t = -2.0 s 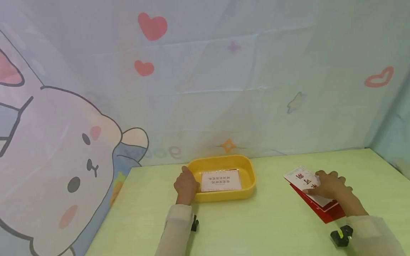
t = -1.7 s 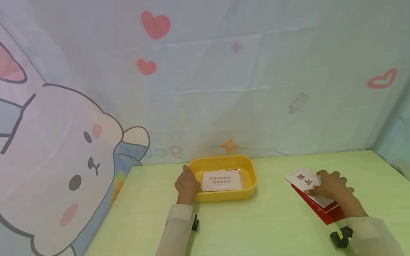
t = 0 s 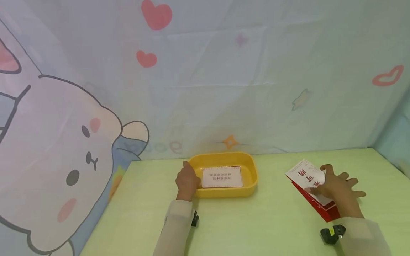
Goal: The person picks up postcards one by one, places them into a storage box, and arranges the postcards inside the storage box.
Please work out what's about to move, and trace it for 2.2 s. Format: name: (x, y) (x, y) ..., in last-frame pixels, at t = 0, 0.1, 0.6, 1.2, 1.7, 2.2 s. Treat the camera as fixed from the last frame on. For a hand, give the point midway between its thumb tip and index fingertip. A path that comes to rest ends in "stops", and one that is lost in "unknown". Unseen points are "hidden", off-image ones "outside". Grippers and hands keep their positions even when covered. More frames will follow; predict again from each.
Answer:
white postcard with large red characters: (311, 181) (311, 181) (310, 181) (311, 178) (304, 168) hidden
right hand: (313, 175) (313, 174) (311, 173) (314, 170) (316, 167) unknown

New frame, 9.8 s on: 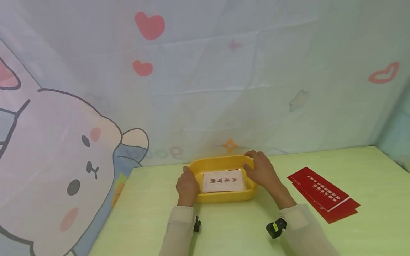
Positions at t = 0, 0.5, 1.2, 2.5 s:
right hand: (247, 158) (262, 160) (284, 168) unknown

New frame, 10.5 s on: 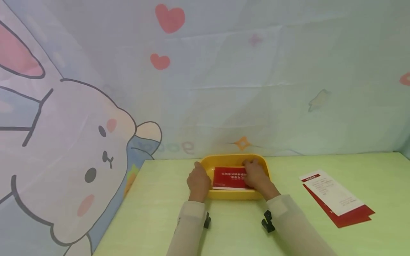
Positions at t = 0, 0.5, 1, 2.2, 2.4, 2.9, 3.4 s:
right hand: (246, 167) (246, 169) (246, 169) (248, 158) (248, 157) (253, 153) unknown

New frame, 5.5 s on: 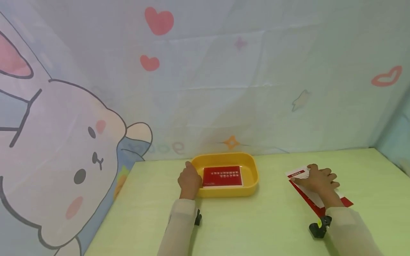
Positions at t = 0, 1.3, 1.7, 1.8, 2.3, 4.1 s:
white postcard with red header stripe: (313, 186) (304, 188) (303, 188) (302, 188) (301, 191) (293, 182)
stack of mostly red postcards: (320, 208) (303, 208) stops

